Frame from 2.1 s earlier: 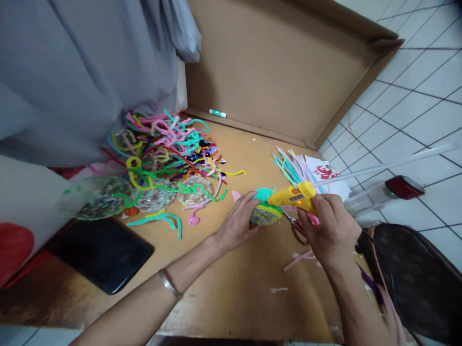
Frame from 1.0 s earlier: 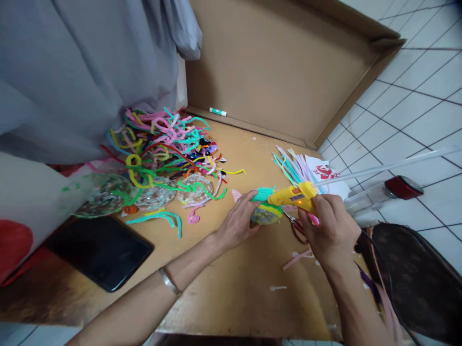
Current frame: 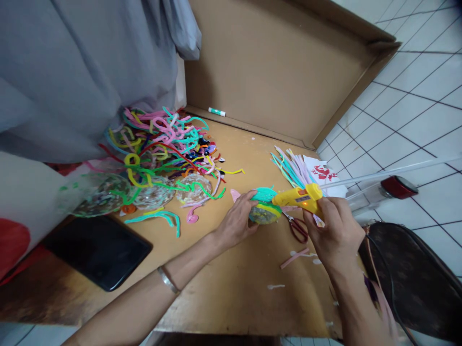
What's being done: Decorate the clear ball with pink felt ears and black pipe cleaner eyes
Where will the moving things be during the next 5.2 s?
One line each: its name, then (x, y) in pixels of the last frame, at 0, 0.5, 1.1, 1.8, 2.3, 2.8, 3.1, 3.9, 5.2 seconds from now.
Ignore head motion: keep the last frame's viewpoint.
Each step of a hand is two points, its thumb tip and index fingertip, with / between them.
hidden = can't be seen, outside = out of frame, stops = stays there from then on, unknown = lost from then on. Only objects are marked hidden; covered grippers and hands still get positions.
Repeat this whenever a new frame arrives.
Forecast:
clear ball with teal and yellow pipe cleaners: (264, 207) (264, 207) (264, 207) (265, 207) (265, 206) (265, 206) (266, 208) (268, 210) (249, 173)
yellow hot glue gun: (303, 197) (297, 195) (305, 199) (324, 226) (311, 235) (323, 239) stops
left hand: (255, 221)/(261, 204) (255, 221)/(261, 204) (255, 221)/(260, 205) (254, 221)/(260, 204) (255, 220)/(260, 203) (257, 221)/(260, 201) (257, 222)/(262, 202) (258, 225)/(262, 206) (247, 195)/(233, 170)
right hand: (309, 208)/(312, 202) (299, 205)/(305, 198) (311, 210)/(314, 206) (318, 230)/(330, 233) (307, 232)/(312, 224) (278, 231)/(275, 224) (289, 237)/(287, 231) (269, 212)/(278, 202) (238, 206)/(232, 196)

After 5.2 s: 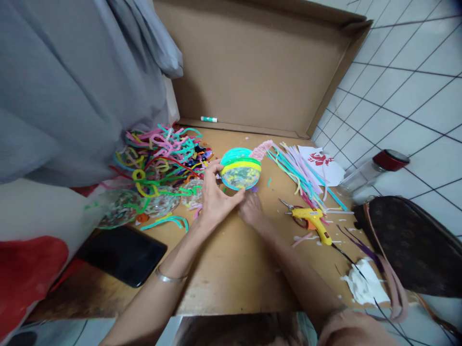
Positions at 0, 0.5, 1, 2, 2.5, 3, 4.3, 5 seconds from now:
clear ball with teal and yellow pipe cleaners: (240, 169) (257, 190) (262, 198) stops
pink ear piece: hidden (278, 225) (274, 180) (267, 183) (264, 185) (264, 185) (261, 186) (259, 185)
left hand: (242, 190)/(225, 168) (253, 206)/(248, 187) (256, 213)/(257, 193) (257, 213)/(260, 194) (256, 213)/(259, 193) (256, 213)/(260, 194) (264, 211)/(258, 185) unknown
right hand: (239, 202)/(232, 194) (275, 228)/(271, 231) (275, 183)/(273, 181) (271, 185)/(268, 183) (269, 186)/(266, 184) (269, 186)/(265, 186) (266, 187)/(261, 186) (266, 185)/(258, 186)

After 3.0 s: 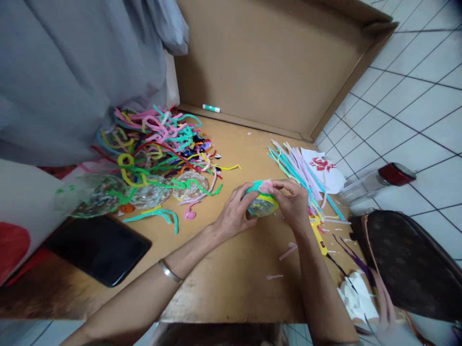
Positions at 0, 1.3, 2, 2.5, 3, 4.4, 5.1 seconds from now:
pink ear piece: (266, 186) (262, 187) (260, 186) (256, 183) (253, 181) (246, 178) (247, 178)
right hand: (270, 188)/(267, 188) (268, 189)/(261, 187) (268, 187)/(259, 186) (278, 188)/(275, 177) (276, 205)/(277, 202) (267, 199)/(270, 196) (267, 198)/(271, 196)

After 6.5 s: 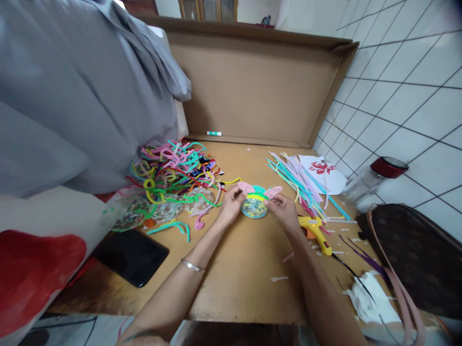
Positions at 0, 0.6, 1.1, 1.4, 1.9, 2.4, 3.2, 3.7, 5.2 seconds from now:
right hand: (264, 201)/(267, 203) (265, 201)/(268, 202) (262, 199)/(266, 199) (261, 199)/(264, 196) (261, 199)/(264, 196) (261, 199)/(265, 196) (261, 200)/(266, 197) (262, 199)/(265, 196) (254, 193)/(252, 194)

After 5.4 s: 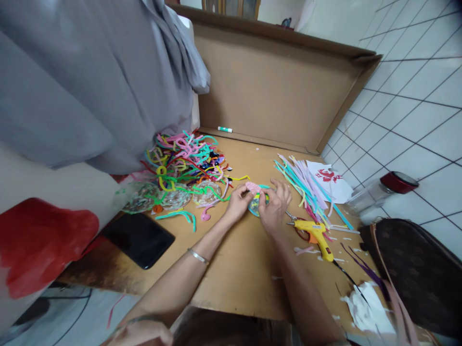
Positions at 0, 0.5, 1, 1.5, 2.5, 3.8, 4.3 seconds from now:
left hand: (258, 192)/(256, 190) (250, 183)/(252, 184) (250, 182)/(252, 186) (252, 184)/(254, 186) (260, 196)/(257, 193) (260, 191)/(257, 189) (259, 192)/(257, 189)
right hand: (263, 192)/(260, 193) (264, 192)/(261, 193) (263, 192)/(259, 193) (264, 192)/(261, 193) (265, 194)/(261, 193) (289, 195)/(284, 199) (276, 199)/(276, 204)

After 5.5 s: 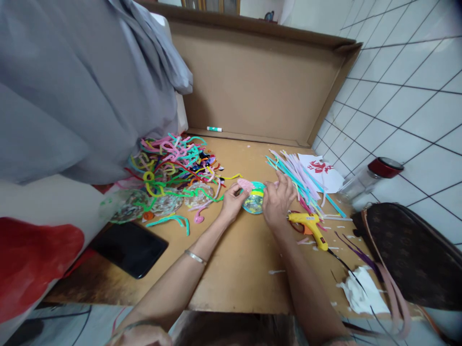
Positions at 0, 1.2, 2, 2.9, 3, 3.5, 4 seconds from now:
clear ball with teal and yellow pipe cleaners: (253, 198) (257, 198) (256, 198) (262, 202) stops
left hand: (251, 190)/(250, 187) (251, 190)/(249, 187) (246, 193)/(243, 185) (263, 189)/(263, 192) (264, 190)/(264, 193) stops
right hand: (268, 189)/(263, 186) (279, 190)/(291, 182) (258, 198)/(269, 186) (268, 193)/(269, 185) (275, 190)/(276, 179) (275, 189)/(274, 184) (272, 191)/(272, 195)

